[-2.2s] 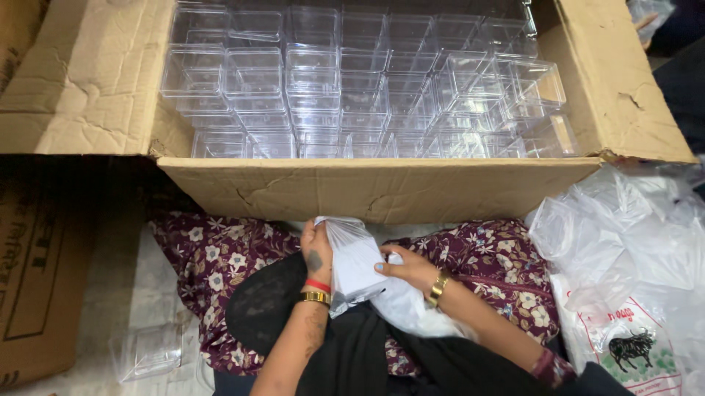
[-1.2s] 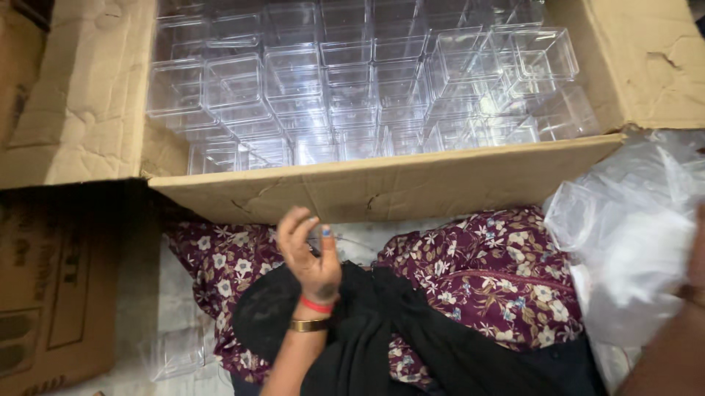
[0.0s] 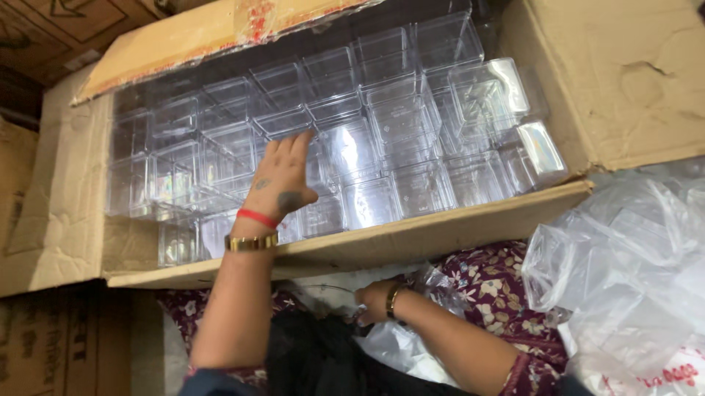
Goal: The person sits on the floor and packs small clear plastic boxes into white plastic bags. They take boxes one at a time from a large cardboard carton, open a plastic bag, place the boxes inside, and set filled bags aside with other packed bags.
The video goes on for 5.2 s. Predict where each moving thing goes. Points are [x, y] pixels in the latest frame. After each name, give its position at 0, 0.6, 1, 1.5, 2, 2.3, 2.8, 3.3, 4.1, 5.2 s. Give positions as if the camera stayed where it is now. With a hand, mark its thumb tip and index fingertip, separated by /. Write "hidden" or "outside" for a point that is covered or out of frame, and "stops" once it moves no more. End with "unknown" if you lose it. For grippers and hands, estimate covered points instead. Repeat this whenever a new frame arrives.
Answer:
clear plastic box: [339, 126] [339, 126] [342, 125] [364, 125] [294, 155] [341, 300] [352, 288] [346, 292] [346, 292] hidden
clear plastic box: [282, 134] [282, 134] [282, 134] [282, 134] [282, 134] [282, 134] [282, 134] [282, 134] [242, 143] [323, 295]
bunch of white plastic bags: [402, 341] [410, 340] [406, 339] [403, 337] [418, 327] [438, 330] [413, 334] [414, 328] [413, 331] [424, 346]
left hand: [307, 192]/[310, 133] [357, 172]/[343, 110] [327, 131]/[322, 130] [339, 131]/[325, 129] [275, 203]/[292, 162] [317, 313]/[320, 282] [343, 293]/[329, 276] [242, 255]/[211, 237] [285, 175]/[221, 137] [346, 325]/[300, 291]
right hand: [363, 325]/[362, 304] [365, 317]/[368, 302] [361, 320]/[362, 302] [360, 318]/[361, 302] [377, 295]/[376, 280] [394, 308]/[382, 286] [356, 296]/[356, 282] [364, 284]/[379, 278] [366, 291]/[370, 273] [377, 301]/[387, 287]

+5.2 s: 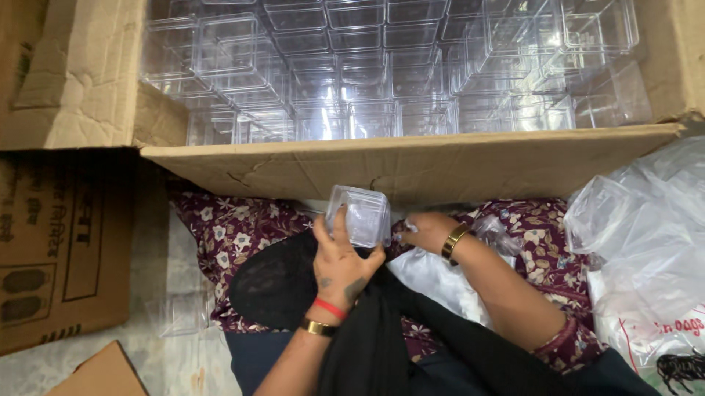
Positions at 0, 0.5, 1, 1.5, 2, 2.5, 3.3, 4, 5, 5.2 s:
clear plastic box: [231, 49] [231, 49] [242, 46] [246, 45] [246, 47] [341, 198] stops
clear plastic box: [171, 49] [171, 49] [171, 49] [171, 49] [171, 49] [171, 49] [176, 51] [193, 59] [326, 191] [330, 190]
bunch of white plastic bags: [438, 284] [436, 273] [433, 269] [434, 266] [436, 269] [437, 270] [440, 268] [437, 265] [444, 286] [445, 301]
left hand: [381, 247]/[344, 205] [347, 196]/[301, 158] [278, 80]/[215, 37] [284, 71]/[230, 21] [280, 71]/[226, 17] [366, 234]/[309, 181] [215, 86]/[133, 46] [226, 85]/[159, 35] [363, 237]/[290, 180] [363, 258]/[276, 198]
right hand: [399, 236]/[408, 227] [399, 229]/[401, 218] [400, 229]/[407, 220] [399, 229]/[405, 219] [402, 229]/[409, 219] [401, 229]/[409, 220] [405, 227]/[412, 215] [401, 229]/[401, 212] [423, 231]/[423, 213] [465, 245]/[456, 228]

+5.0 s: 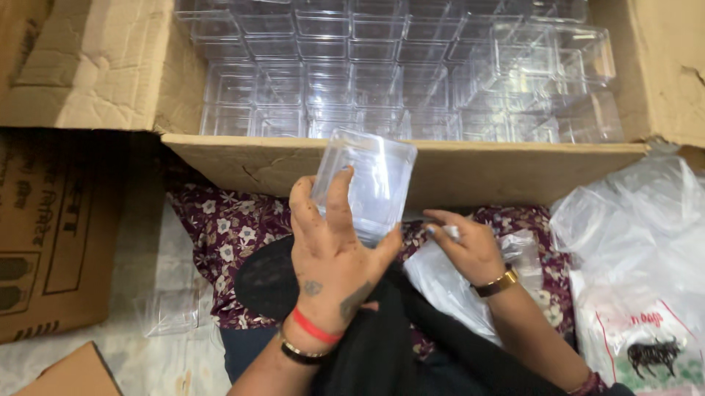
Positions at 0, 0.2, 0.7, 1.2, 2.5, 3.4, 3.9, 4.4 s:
clear plastic box: [366, 181] [368, 181] [368, 181] [368, 181] outside [670, 216] hidden hidden
bunch of white plastic bags: [449, 280] [456, 291] [446, 349] [428, 352] [434, 298] [631, 325] [507, 342] [470, 333]
white plastic bag: hidden hidden hidden hidden outside [672, 227] hidden hidden
left hand: [397, 225]/[345, 166] [400, 243]/[338, 180] [412, 315]/[412, 310] [394, 314]/[398, 316] [362, 316]/[351, 274] [385, 301]/[363, 264] [479, 361]/[467, 287] [433, 296]/[430, 289]
right hand: [432, 229]/[430, 213] [478, 239]/[466, 225] [455, 332]/[441, 305] [452, 320]/[442, 324] [491, 341]/[467, 315] [645, 273]/outside [567, 311]/[511, 278] [479, 294]/[471, 285]

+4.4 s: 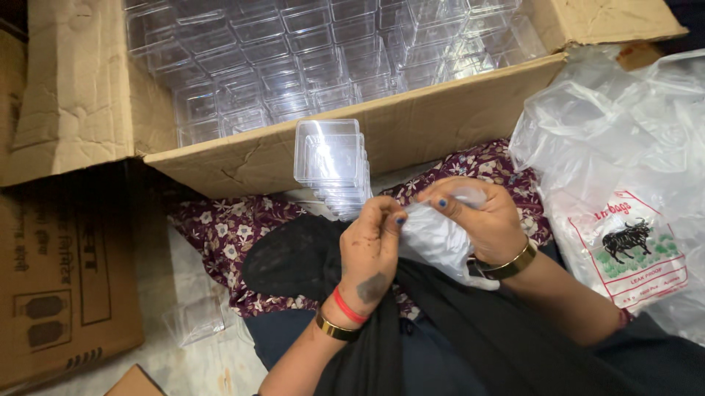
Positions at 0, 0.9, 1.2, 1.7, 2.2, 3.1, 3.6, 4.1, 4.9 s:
clear plastic box: [327, 152] [327, 152] [329, 164] [350, 168] [353, 239] [588, 147] hidden hidden hidden
bunch of white plastic bags: [438, 236] [427, 98] [425, 111] [404, 239] [408, 259] [572, 195] [439, 225] [423, 206] [422, 221]
white plastic bag: hidden [349, 168] [336, 176] [363, 171] [346, 234] [587, 147] hidden hidden hidden
left hand: [399, 214]/[398, 211] [312, 193]/[299, 190] [295, 186]/[285, 176] [308, 162]/[301, 139] [278, 198]/[289, 196] [356, 224]/[339, 203] [417, 225]/[411, 219] [455, 280]/[428, 215] [438, 276]/[427, 246]
right hand: [439, 203]/[431, 199] [329, 121]/[307, 104] [347, 137]/[326, 118] [373, 132]/[368, 136] [381, 233]/[370, 215] [600, 157]/[626, 134] [460, 231]/[442, 203] [443, 247]/[424, 231] [481, 234]/[465, 235]

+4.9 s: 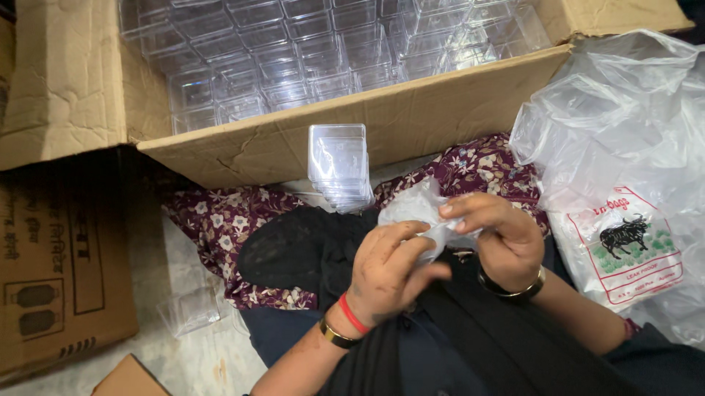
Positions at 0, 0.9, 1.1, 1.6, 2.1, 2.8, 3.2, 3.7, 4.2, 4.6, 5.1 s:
clear plastic box: [337, 152] [337, 152] [337, 152] [337, 152] [337, 152] [337, 152] [337, 152] [337, 152] [337, 152] [336, 168] [341, 173]
bunch of white plastic bags: [421, 215] [434, 209] [434, 222] [457, 231] [432, 237] [434, 250] [420, 260] [448, 244] [411, 113] [397, 190] [400, 212]
white plastic bag: hidden hidden hidden hidden hidden hidden [376, 240] [388, 219] [351, 192] [340, 181] [342, 163]
left hand: [436, 270]/[425, 240] [418, 232]/[409, 221] [404, 219]/[404, 224] [430, 266]/[441, 255] [410, 217]/[409, 219] [346, 206]/[360, 223] [344, 205]/[360, 215] [337, 213]/[327, 206] [314, 190]/[303, 179] [311, 163]/[294, 140] [309, 166]/[296, 144]
right hand: [480, 228]/[463, 229] [441, 209]/[436, 209] [441, 205]/[437, 216] [491, 180]/[471, 189] [436, 208]/[426, 197] [456, 210]/[440, 222] [418, 225]/[404, 228] [397, 190]/[390, 177] [355, 146]/[329, 121] [372, 142]/[363, 127] [372, 132]/[363, 126]

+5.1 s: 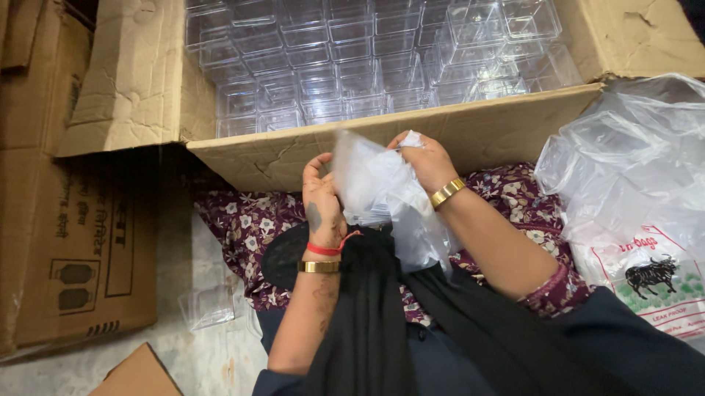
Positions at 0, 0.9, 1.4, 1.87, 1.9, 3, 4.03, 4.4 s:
clear plastic box: [369, 187] [410, 266] outside hidden hidden hidden hidden hidden
clear plastic box: hidden [373, 186] [373, 186] [373, 186] [373, 186] [373, 186] [380, 196] [399, 271]
bunch of white plastic bags: [421, 231] [464, 243] [653, 204] [489, 253] [486, 252] [447, 172] [420, 241] [427, 289]
white plastic bag: [369, 178] [398, 261] outside hidden hidden hidden hidden hidden
white plastic bag: hidden hidden hidden hidden hidden [375, 202] [382, 194] [385, 254]
left hand: [338, 179]/[327, 157] [350, 220]/[355, 222] [343, 237]/[339, 218] [472, 246]/[457, 206] [471, 237]/[457, 206] [346, 208]/[334, 204] [345, 187]/[347, 176] [350, 211]/[355, 208]
right hand: [401, 152]/[393, 146] [428, 281]/[429, 231] [695, 190]/outside [524, 210]/[501, 196] [511, 214]/[489, 198] [371, 164]/[360, 151] [402, 184]/[397, 171] [407, 254]/[404, 230]

